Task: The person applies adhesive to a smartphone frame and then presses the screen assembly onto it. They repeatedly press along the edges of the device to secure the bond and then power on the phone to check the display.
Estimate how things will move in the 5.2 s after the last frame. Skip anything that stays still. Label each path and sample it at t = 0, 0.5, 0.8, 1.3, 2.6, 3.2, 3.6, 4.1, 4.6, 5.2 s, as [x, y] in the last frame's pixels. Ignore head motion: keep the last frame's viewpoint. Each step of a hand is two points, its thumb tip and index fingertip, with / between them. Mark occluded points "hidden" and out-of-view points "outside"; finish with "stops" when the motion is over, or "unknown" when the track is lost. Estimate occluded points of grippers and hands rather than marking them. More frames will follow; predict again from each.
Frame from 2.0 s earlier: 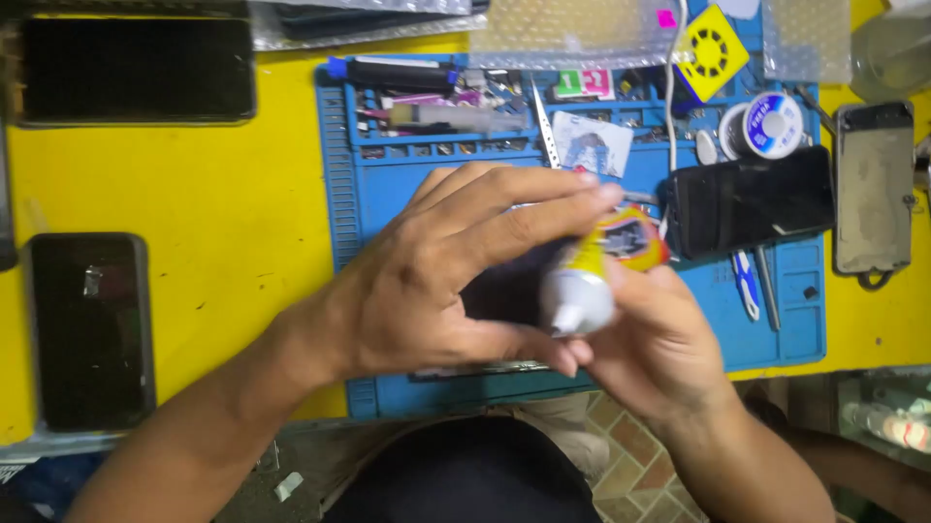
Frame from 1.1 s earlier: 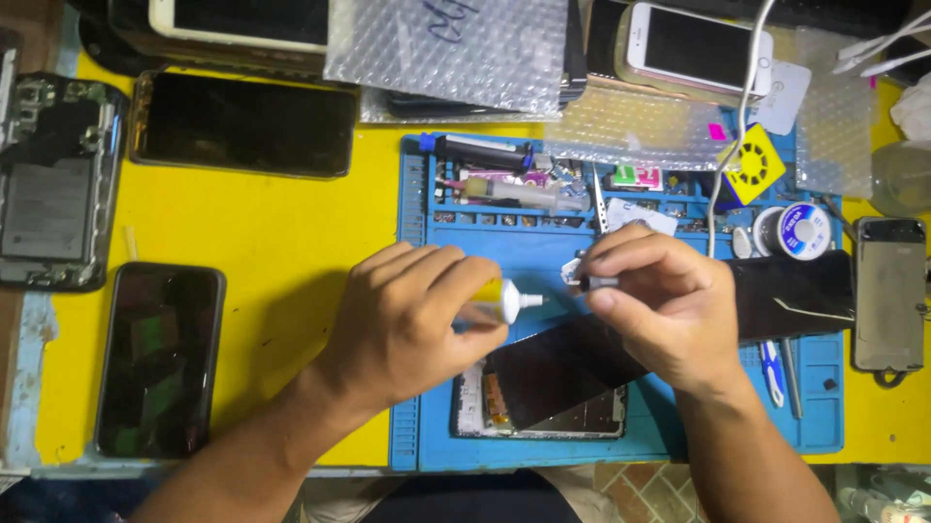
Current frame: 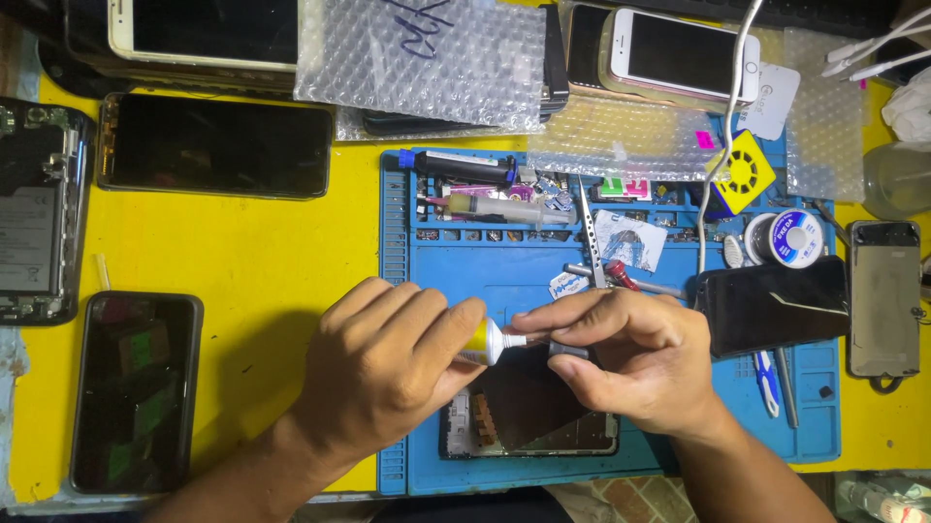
silver and yellow glue tube: [471, 341] [481, 351] [476, 347] [503, 291] [567, 316] [532, 214] stops
small black glue cap: [570, 349] [529, 353] [524, 349] [587, 283] hidden [602, 180] stops
black phone screen assembly: [532, 402] [532, 402] [532, 402] [532, 402] [532, 402] [544, 428] [539, 409] [540, 416] [597, 454] [641, 486]
dark blue smartphone frame: [528, 429] [528, 429] [528, 429] [528, 429] [528, 429] [528, 429] [522, 428] [517, 428] [558, 443] [598, 459]
left hand: [481, 307]/[463, 323] [486, 336]/[480, 336] [481, 334]/[472, 343] [489, 318]/[491, 293] outside outside [459, 477]/[477, 376] [464, 471]/[481, 370] [505, 498]/[501, 394] outside/[587, 397]
right hand: [550, 362]/[568, 347] [532, 367]/[533, 329] [522, 362]/[527, 346] [649, 240]/[622, 272] [589, 293]/[605, 269] [596, 442]/[557, 360] [588, 430]/[539, 348] [581, 442]/[538, 374] [620, 485]/[597, 405] [610, 505]/[618, 422]

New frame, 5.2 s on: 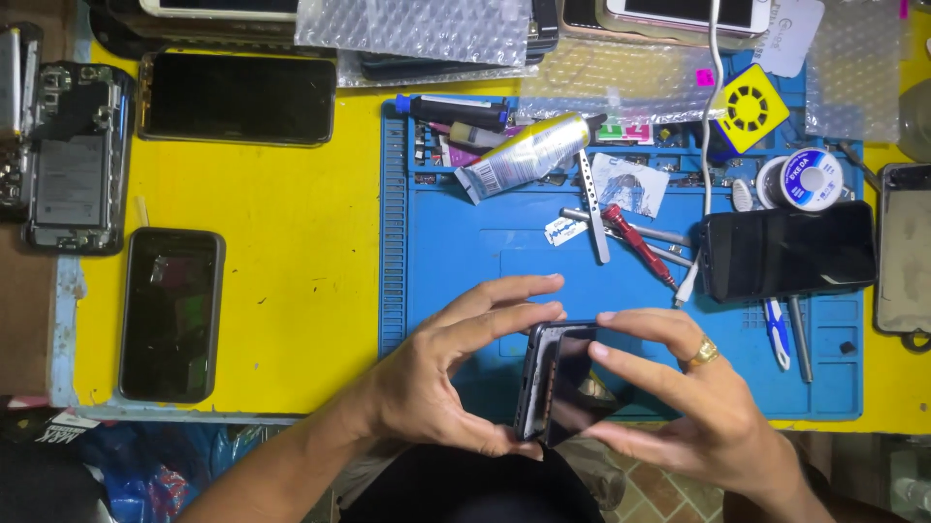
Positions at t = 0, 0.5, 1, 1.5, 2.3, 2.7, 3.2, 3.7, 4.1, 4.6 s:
black phone screen assembly: [589, 381] [562, 374] [552, 371] [551, 371] [545, 377] [533, 366] [525, 356] stops
dark blue smartphone frame: [572, 381] [558, 377] [550, 376] [549, 376] [546, 381] [537, 372] [536, 361] [537, 362] [536, 365] [532, 369]
left hand: [528, 458]/[555, 313] [515, 452]/[536, 309] [513, 451]/[532, 309] [514, 451]/[533, 310] [495, 453]/[518, 324] [484, 437]/[499, 313] [485, 385]/[494, 336] [477, 380]/[489, 340] [480, 390]/[484, 348] [478, 392]/[483, 350]
right hand: [590, 434]/[597, 350] [567, 424]/[568, 351] [564, 424]/[563, 352] [562, 424]/[560, 352] [555, 424]/[548, 361] [532, 412]/[527, 365] [521, 411]/[507, 368] [522, 405]/[502, 370] [531, 405]/[497, 375] [524, 425]/[497, 375]

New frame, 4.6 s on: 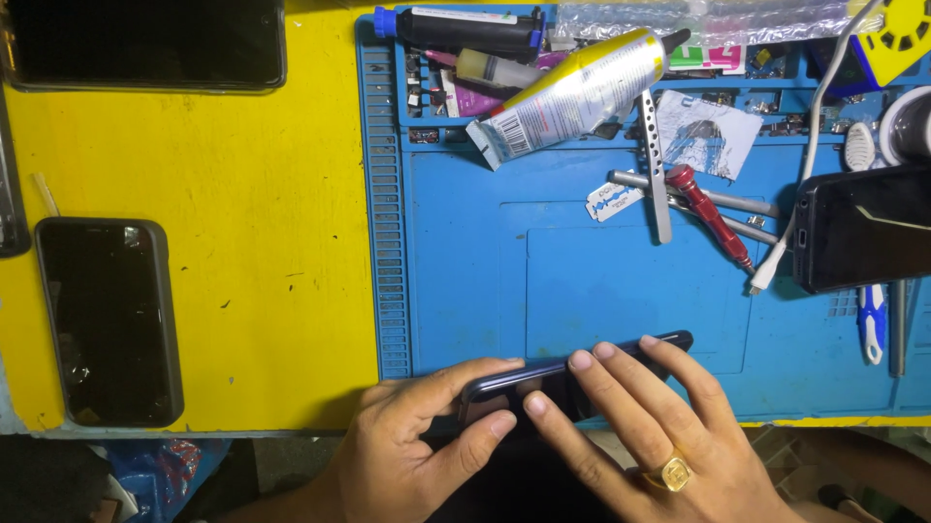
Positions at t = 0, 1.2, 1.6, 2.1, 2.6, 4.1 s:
black phone screen assembly: [570, 389] [518, 390] [528, 350] [534, 347] [597, 477] outside
dark blue smartphone frame: [570, 381] [518, 390] [528, 350] [534, 347] [597, 473] outside
left hand: [507, 424]/[510, 365] [422, 386]/[431, 338] [465, 316]/[462, 237] [505, 322]/[529, 292] [607, 494]/[603, 451] outside/[566, 516]
right hand: [567, 467]/[530, 401] [678, 377]/[637, 330] [614, 395]/[618, 331] [559, 418]/[606, 375] [665, 485]/[643, 439] outside

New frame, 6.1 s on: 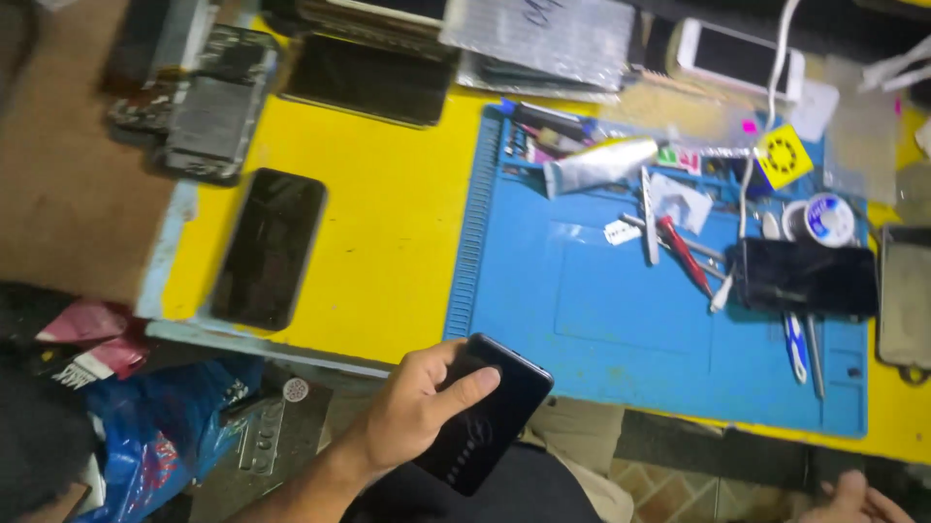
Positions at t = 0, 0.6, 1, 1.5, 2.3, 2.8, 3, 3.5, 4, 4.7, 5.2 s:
black phone screen assembly: [483, 414] [543, 411] [540, 404] [560, 407] [563, 415] [565, 411] [522, 421] [529, 443] [544, 455] [541, 450] [554, 451]
dark blue smartphone frame: [483, 414] [543, 411] [540, 404] [562, 400] [566, 408] [566, 406] [522, 421] [529, 443] [544, 455] [541, 450] [554, 451]
left hand: [495, 374]/[511, 371] [548, 384]/[547, 387] [542, 374]/[544, 379] [558, 389]/[555, 387] [557, 385]/[560, 390] [559, 413]/[551, 401] [536, 404]/[527, 394] [543, 400]/[537, 391] [556, 417]/[554, 401] [554, 413]/[549, 401] [564, 415]/[560, 401]
right hand: [862, 476]/[870, 492] [651, 416]/[673, 369] [599, 388]/[595, 374] [571, 399]/[582, 369] [574, 404]/[584, 381] [587, 399]/[583, 374] [694, 418]/[661, 411] [660, 412]/[706, 401] [712, 436]/[711, 406] [715, 444]/[712, 443] [705, 450]/[694, 449]

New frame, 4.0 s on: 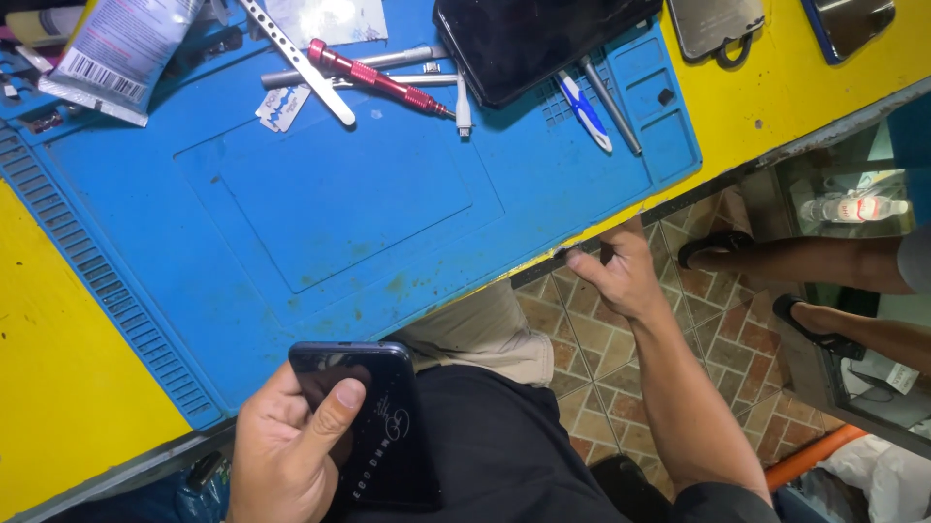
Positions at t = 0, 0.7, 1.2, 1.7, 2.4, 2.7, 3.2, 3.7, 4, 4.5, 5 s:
black phone screen assembly: [367, 427] [363, 421] [372, 419] [352, 420] [315, 431] [310, 433] [316, 431] [291, 439] [281, 448] [292, 466] [326, 458]
dark blue smartphone frame: [367, 427] [363, 421] [372, 419] [352, 420] [315, 431] [310, 433] [315, 426] [291, 439] [281, 448] [297, 464] [331, 456]
left hand: [355, 381]/[362, 352] [354, 376]/[358, 354] [359, 375]/[364, 350] [348, 379]/[364, 355] [309, 401]/[327, 386] [315, 402]/[321, 404] [316, 415]/[312, 388] [293, 409]/[300, 407] [279, 410]/[306, 389] [284, 416]/[330, 403] [310, 420]/[357, 424]
right hand: [568, 256]/[561, 220] [575, 261]/[575, 260] [571, 271]/[565, 273] [523, 379]/[512, 371] [365, 415]/[381, 398] [364, 412]/[383, 395] [359, 390]/[387, 382] [345, 394]/[361, 396] [347, 408]/[350, 414] [305, 423]/[333, 410] [311, 418]/[327, 343]

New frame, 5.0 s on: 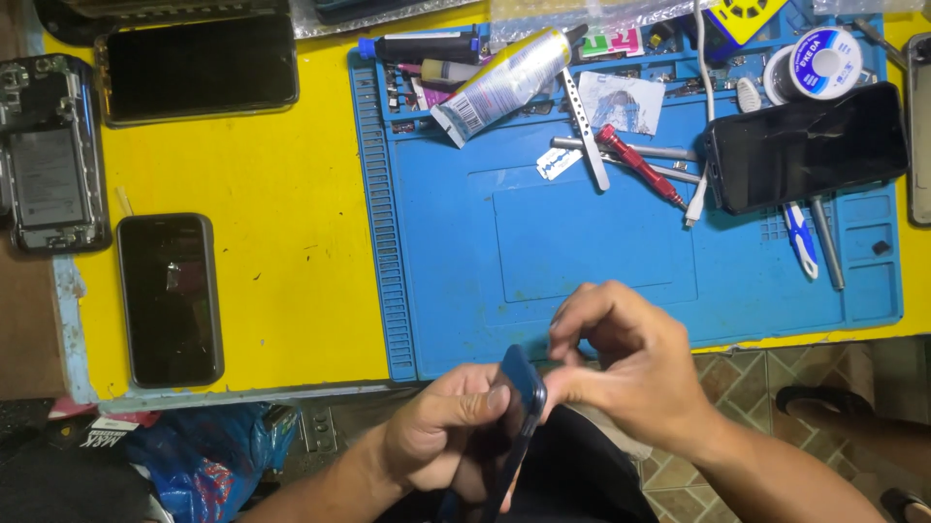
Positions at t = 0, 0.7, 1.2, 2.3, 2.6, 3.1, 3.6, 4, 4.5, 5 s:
black phone screen assembly: [500, 436] [461, 379] [464, 376] [489, 375] [509, 386] [506, 385] [484, 390] [483, 391] [482, 391] [479, 398]
dark blue smartphone frame: [505, 436] [461, 379] [464, 376] [489, 375] [509, 386] [506, 385] [484, 390] [483, 391] [482, 391] [479, 398]
left hand: [503, 399]/[524, 419] [459, 348]/[472, 312] [452, 359]/[462, 313] [489, 352]/[491, 314] [523, 373]/[520, 327] [535, 386]/[528, 344] [508, 390]/[505, 350] [515, 405]/[503, 355] [513, 395]/[509, 348] [500, 379]/[513, 340]
right hand: [535, 397]/[564, 343] [775, 359]/[775, 371] [713, 344]/[717, 323] [711, 367]/[700, 368] [707, 360]/[703, 352] [593, 417]/[595, 430] [535, 411]/[541, 417] [534, 410]/[540, 418] [537, 409]/[539, 412] [529, 399]/[522, 398]

